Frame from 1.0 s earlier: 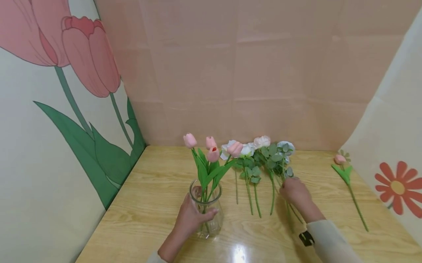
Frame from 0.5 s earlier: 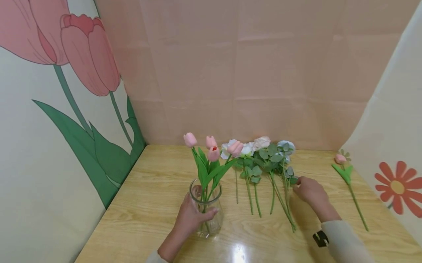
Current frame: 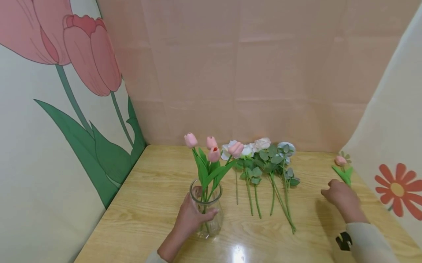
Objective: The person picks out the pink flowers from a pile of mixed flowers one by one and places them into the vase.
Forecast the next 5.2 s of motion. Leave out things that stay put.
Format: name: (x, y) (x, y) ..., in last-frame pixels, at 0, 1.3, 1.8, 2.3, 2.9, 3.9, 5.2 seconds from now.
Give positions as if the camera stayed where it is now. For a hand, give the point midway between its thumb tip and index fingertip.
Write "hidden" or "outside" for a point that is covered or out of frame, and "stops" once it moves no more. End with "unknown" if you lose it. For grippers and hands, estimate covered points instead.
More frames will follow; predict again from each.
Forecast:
pink tulip with green stem: (347, 180) hidden hidden (339, 168) (315, 155) (262, 138) (212, 171)

